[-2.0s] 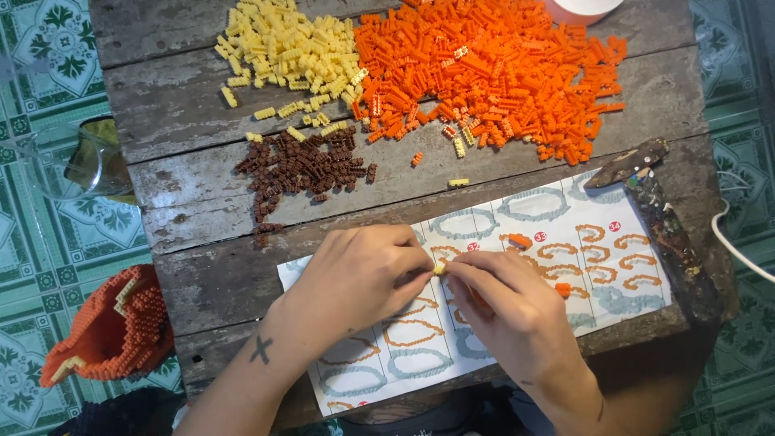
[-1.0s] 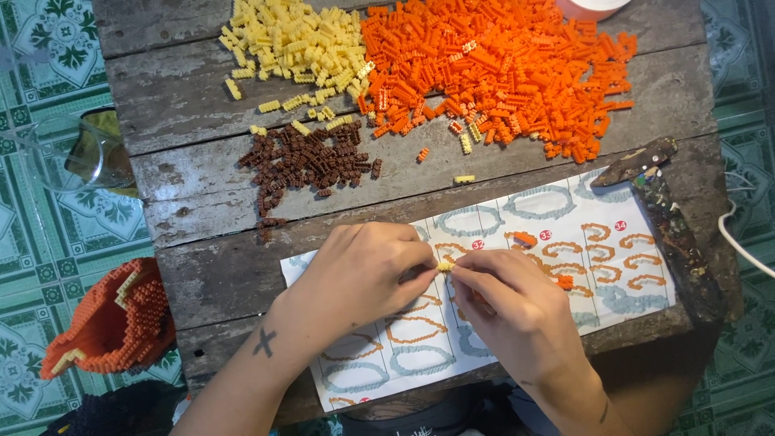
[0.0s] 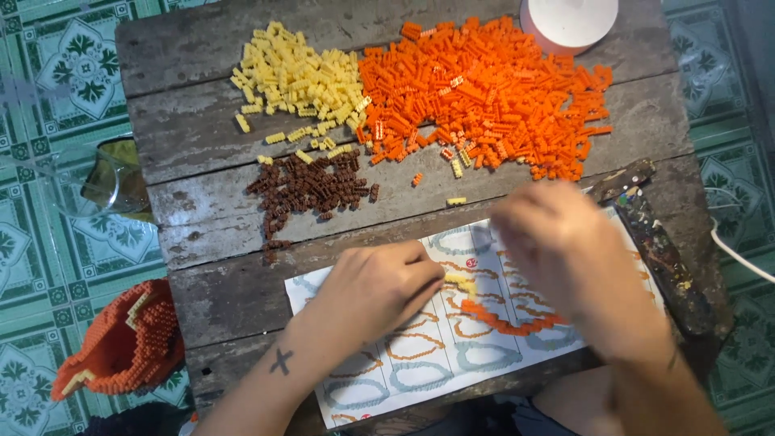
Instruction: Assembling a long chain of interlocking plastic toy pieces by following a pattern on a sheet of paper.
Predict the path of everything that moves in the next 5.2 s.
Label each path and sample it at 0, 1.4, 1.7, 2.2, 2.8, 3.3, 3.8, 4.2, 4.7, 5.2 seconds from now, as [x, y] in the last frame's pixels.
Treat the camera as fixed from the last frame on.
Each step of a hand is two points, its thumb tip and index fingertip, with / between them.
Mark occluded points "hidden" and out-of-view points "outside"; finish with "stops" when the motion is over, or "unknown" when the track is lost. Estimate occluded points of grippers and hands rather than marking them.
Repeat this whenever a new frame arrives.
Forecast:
orange and yellow brick chain: [490, 320] [493, 319] [493, 319] [493, 319] [493, 319] [493, 319] [479, 307] [482, 309] [478, 311] [501, 310]
left hand: [443, 283]/[430, 281] [427, 250]/[427, 233] [420, 238]/[424, 216] [418, 240]/[421, 222] [416, 237]/[419, 219] [440, 255]/[439, 250] [436, 274]/[437, 269] [421, 274]/[419, 267] [428, 279]/[421, 271] [418, 276]/[412, 274]
right hand: [497, 230]/[491, 216] [442, 140]/[450, 139] [481, 138]/[473, 133] [481, 139]/[496, 138] [463, 130]/[485, 136] [449, 254]/[454, 248] [468, 282]/[462, 271] [453, 291]/[452, 277] [447, 284]/[447, 276] [472, 302]/[472, 288]

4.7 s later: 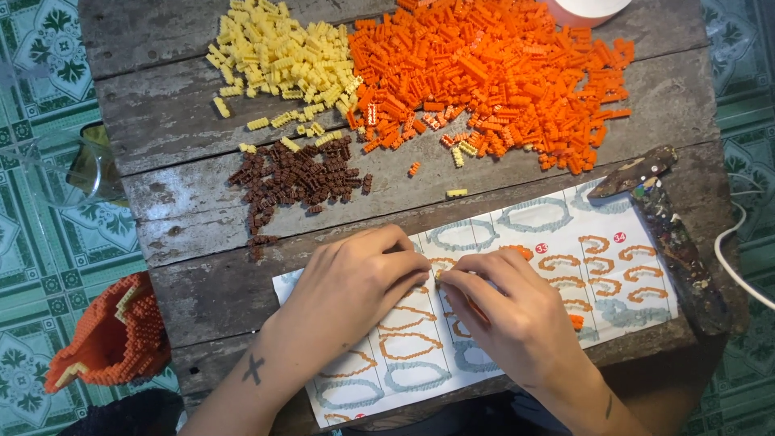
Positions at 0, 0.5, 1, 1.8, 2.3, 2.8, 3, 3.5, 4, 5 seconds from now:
orange and yellow brick chain: [480, 315] [505, 314] [551, 318] [554, 309] [529, 309] [525, 305] [523, 303] [511, 305] [481, 319] [469, 321]
left hand: [426, 278]/[419, 269] [416, 276]/[410, 273] [410, 265]/[409, 260] [414, 266]/[406, 262] [415, 266]/[409, 259] [417, 271]/[412, 266] [421, 277]/[419, 269] [427, 293]/[417, 289] [425, 288]/[420, 286] [428, 289]/[415, 289]
right hand: [447, 285]/[447, 277] [473, 305]/[474, 290] [540, 318]/[535, 296] [532, 304]/[536, 288] [509, 300]/[513, 286] [506, 294]/[507, 284] [507, 291]/[505, 282] [487, 293]/[493, 282] [456, 301]/[449, 292] [441, 295]/[436, 288]

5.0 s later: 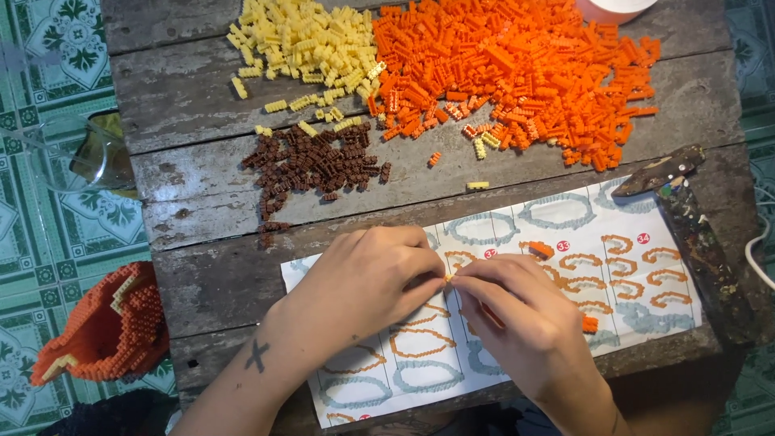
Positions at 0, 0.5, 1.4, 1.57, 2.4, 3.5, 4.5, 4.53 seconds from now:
orange and yellow brick chain: [490, 315] [489, 316] [486, 316] [486, 318] [486, 317] [522, 335] [529, 340] [528, 340]
small orange brick: [449, 279] [446, 281] [445, 281] [445, 282] [445, 282] [458, 298] hidden hidden
left hand: [445, 282]/[430, 283] [439, 286]/[438, 281] [441, 285]/[430, 281] [441, 286]/[432, 280] [439, 281]/[431, 282] [421, 210]/[423, 206] [454, 314]/[443, 302] [456, 312]/[444, 304]
right hand: [459, 287]/[456, 280] [457, 287]/[457, 282] [458, 287]/[454, 284] [459, 286]/[455, 285] [460, 287]/[456, 287] [502, 250]/[504, 235] [481, 213]/[469, 202] [491, 219]/[477, 208]

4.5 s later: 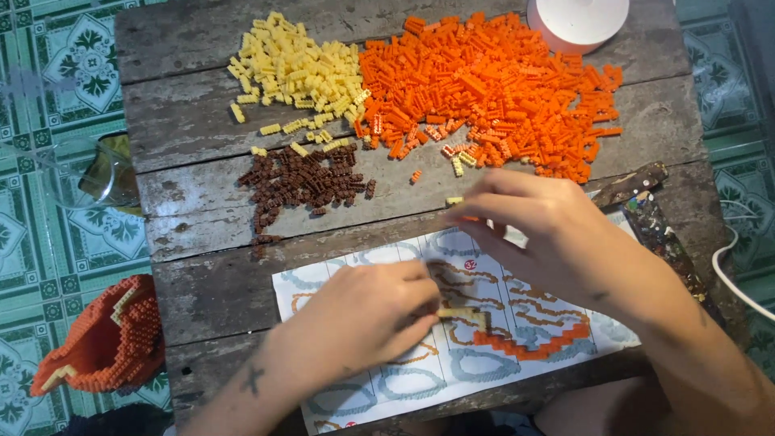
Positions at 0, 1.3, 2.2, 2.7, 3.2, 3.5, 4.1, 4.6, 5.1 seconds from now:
orange and yellow brick chain: [496, 343] [393, 284] [400, 289] [400, 289] [399, 292] [404, 297] [447, 339] [466, 352] [469, 357]
small orange brick: hidden [410, 214] [423, 226] [424, 228] [422, 227] [423, 232] [427, 264] [423, 296] [429, 297]
small orange brick: [469, 219] [453, 174] [433, 216] [428, 218] [425, 219] [431, 226] [428, 262] [430, 277] [431, 291]
small orange brick: hidden hidden hidden hidden hidden hidden [449, 177] [461, 233] [472, 285]
left hand: [435, 319]/[425, 312] [414, 219]/[412, 222] [426, 237]/[427, 233] [429, 238]/[426, 234] [429, 239]/[426, 236] [429, 246]/[434, 218] [443, 279]/[434, 260] [439, 316]/[412, 294] [424, 303]/[427, 292]
right hand: [463, 230]/[450, 220] [458, 181]/[451, 167] [441, 224]/[436, 216] [436, 226]/[434, 219] [432, 228]/[428, 220] [439, 190]/[421, 181] [450, 183]/[451, 177] [481, 295]/[477, 286] [475, 304]/[475, 296]

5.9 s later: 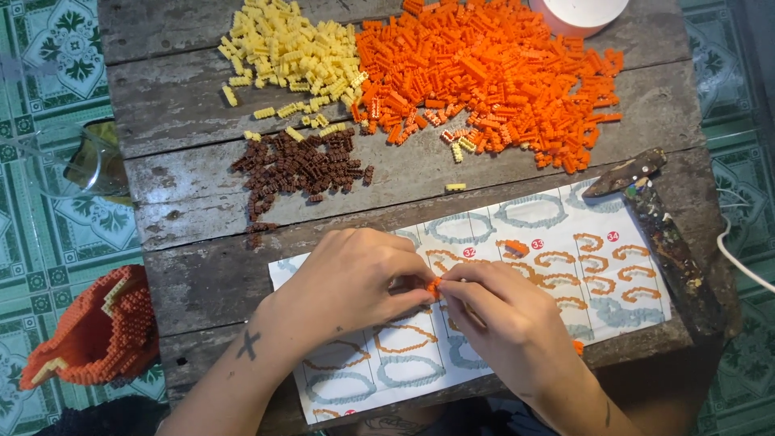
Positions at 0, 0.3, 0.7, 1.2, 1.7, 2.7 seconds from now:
orange and yellow brick chain: [472, 325] [471, 322] [474, 334] [477, 351] [474, 343] [470, 344]
small orange brick: hidden hidden hidden [483, 143] [471, 264] [441, 282]
right hand: [448, 292]/[445, 288] [449, 288]/[447, 292] [475, 306]/[444, 277] [494, 148]/[499, 151] [483, 281]/[475, 269] [456, 291]/[448, 287]

